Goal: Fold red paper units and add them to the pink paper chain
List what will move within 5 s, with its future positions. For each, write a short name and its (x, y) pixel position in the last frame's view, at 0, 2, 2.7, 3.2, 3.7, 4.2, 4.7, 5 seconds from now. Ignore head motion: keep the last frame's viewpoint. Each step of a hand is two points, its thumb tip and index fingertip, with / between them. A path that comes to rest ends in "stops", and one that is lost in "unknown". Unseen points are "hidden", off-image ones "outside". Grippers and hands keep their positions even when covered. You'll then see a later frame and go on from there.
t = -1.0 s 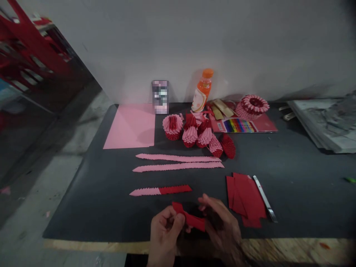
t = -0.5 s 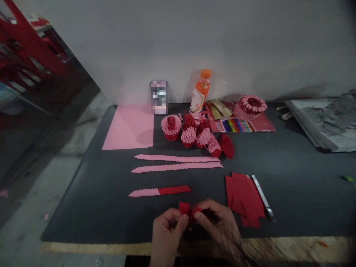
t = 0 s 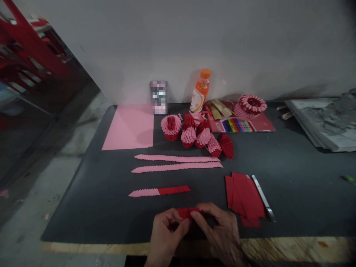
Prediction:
small folded red paper unit: (187, 213) (190, 237) (184, 216) (183, 217) (186, 216) (185, 216) (184, 220) (187, 219)
left hand: (197, 218)/(182, 228) (190, 240)/(188, 239) (189, 214)/(189, 219) (188, 215)/(187, 220) (185, 213)/(189, 216) unknown

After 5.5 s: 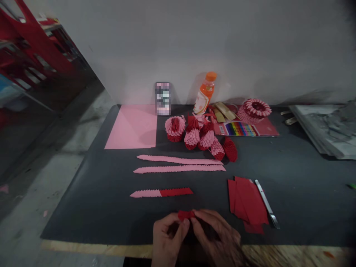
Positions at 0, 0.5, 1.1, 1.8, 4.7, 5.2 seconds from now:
small folded red paper unit: (186, 215) (184, 218) (185, 220) (188, 223) (186, 225) (187, 226)
right hand: (194, 216)/(192, 216) (195, 223)/(190, 226) (194, 225)/(188, 220) (192, 223)/(190, 228) (199, 231)/(187, 226) (188, 238)/(186, 224)

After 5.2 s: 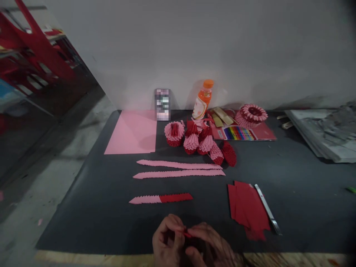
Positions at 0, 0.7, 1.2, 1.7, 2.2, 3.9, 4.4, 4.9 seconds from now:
small folded red paper unit: (187, 234) (189, 223) (190, 224) (189, 222) (186, 235) (196, 244) (194, 244) (201, 243)
left hand: (179, 230)/(181, 235) (189, 225)/(188, 226) (187, 223)/(190, 228) (190, 223)/(191, 228) (187, 233)/(189, 236) unknown
right hand: (188, 245)/(187, 231) (193, 221)/(190, 224) (191, 222)/(188, 221) (192, 220)/(189, 224) (197, 253)/(185, 236) (202, 236)/(192, 242) (202, 246)/(195, 244) unknown

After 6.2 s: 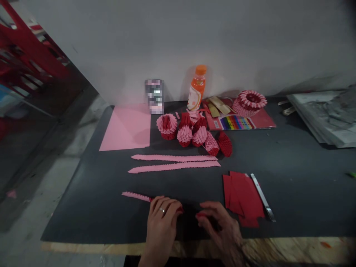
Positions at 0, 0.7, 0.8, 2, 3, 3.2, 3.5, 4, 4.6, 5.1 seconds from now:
small folded red paper unit: (199, 215) (185, 210) (184, 210) (184, 208) (180, 217) (181, 216) (184, 216) (185, 219) (187, 219) (186, 202)
pink and red paper chain: (152, 200) (150, 204) (150, 204) (149, 205) (146, 208) (145, 211) (147, 216) (146, 216) (149, 216) (154, 203)
left hand: (170, 203)/(182, 208) (170, 212)/(180, 210) (170, 212)/(181, 210) (170, 210)/(181, 209) (167, 210)/(179, 211) (168, 212)/(181, 216) (171, 215)/(181, 211) (169, 218)/(182, 214) (175, 216)/(185, 212) (172, 209)/(179, 195)
right hand: (198, 214)/(197, 209) (193, 212)/(183, 213) (194, 212)/(183, 213) (197, 213)/(181, 210) (188, 213)/(182, 218) (189, 216)/(182, 221) (190, 215)/(185, 218) (184, 218)/(183, 221) (188, 215)/(185, 220) (190, 205)/(183, 200)

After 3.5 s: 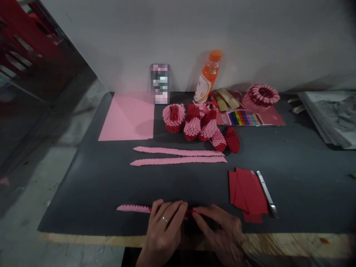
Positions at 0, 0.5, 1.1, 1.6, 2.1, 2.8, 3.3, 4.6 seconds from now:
small folded red paper unit: (191, 212) (190, 214) (192, 214) (191, 197) (191, 191) stops
pink and red paper chain: (152, 211) (150, 210) (154, 210) (157, 197) (159, 191) stops
red paper rectangle: (252, 191) (252, 191) (252, 191) (252, 191) (253, 194) (196, 236) (195, 231) (194, 216)
left hand: (175, 209)/(187, 206) (173, 213)/(187, 208) (179, 210)/(190, 207) (175, 203)/(184, 189) (185, 207)/(187, 189) (186, 238)/(196, 230) unknown
right hand: (195, 210)/(190, 214) (189, 212)/(187, 215) (192, 210)/(189, 214) (194, 200)/(187, 195) (251, 207)/(248, 196) (220, 249)/(204, 232) (206, 233)/(201, 233) (200, 213)/(205, 191)

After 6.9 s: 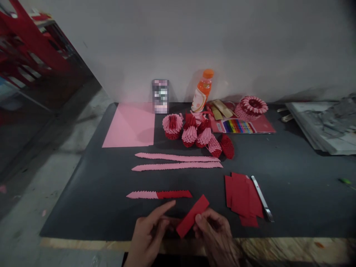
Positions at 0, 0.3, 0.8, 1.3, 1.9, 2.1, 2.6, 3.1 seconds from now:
red paper rectangle: (192, 216) (185, 225) (184, 215) (184, 213) (186, 214) (187, 215) (191, 223) (189, 217)
left hand: (172, 218)/(176, 203) (183, 239)/(188, 232) (177, 209)/(180, 216) (172, 208)/(177, 214) (185, 215)/(183, 214) (184, 212)/(186, 222) (195, 224)/(192, 237) (194, 223)/(185, 240)
right hand: (193, 216)/(193, 230) (184, 224)/(186, 236) (182, 222)/(185, 235) (182, 220)/(186, 233) (181, 220)/(181, 225) (182, 220)/(181, 226) unknown

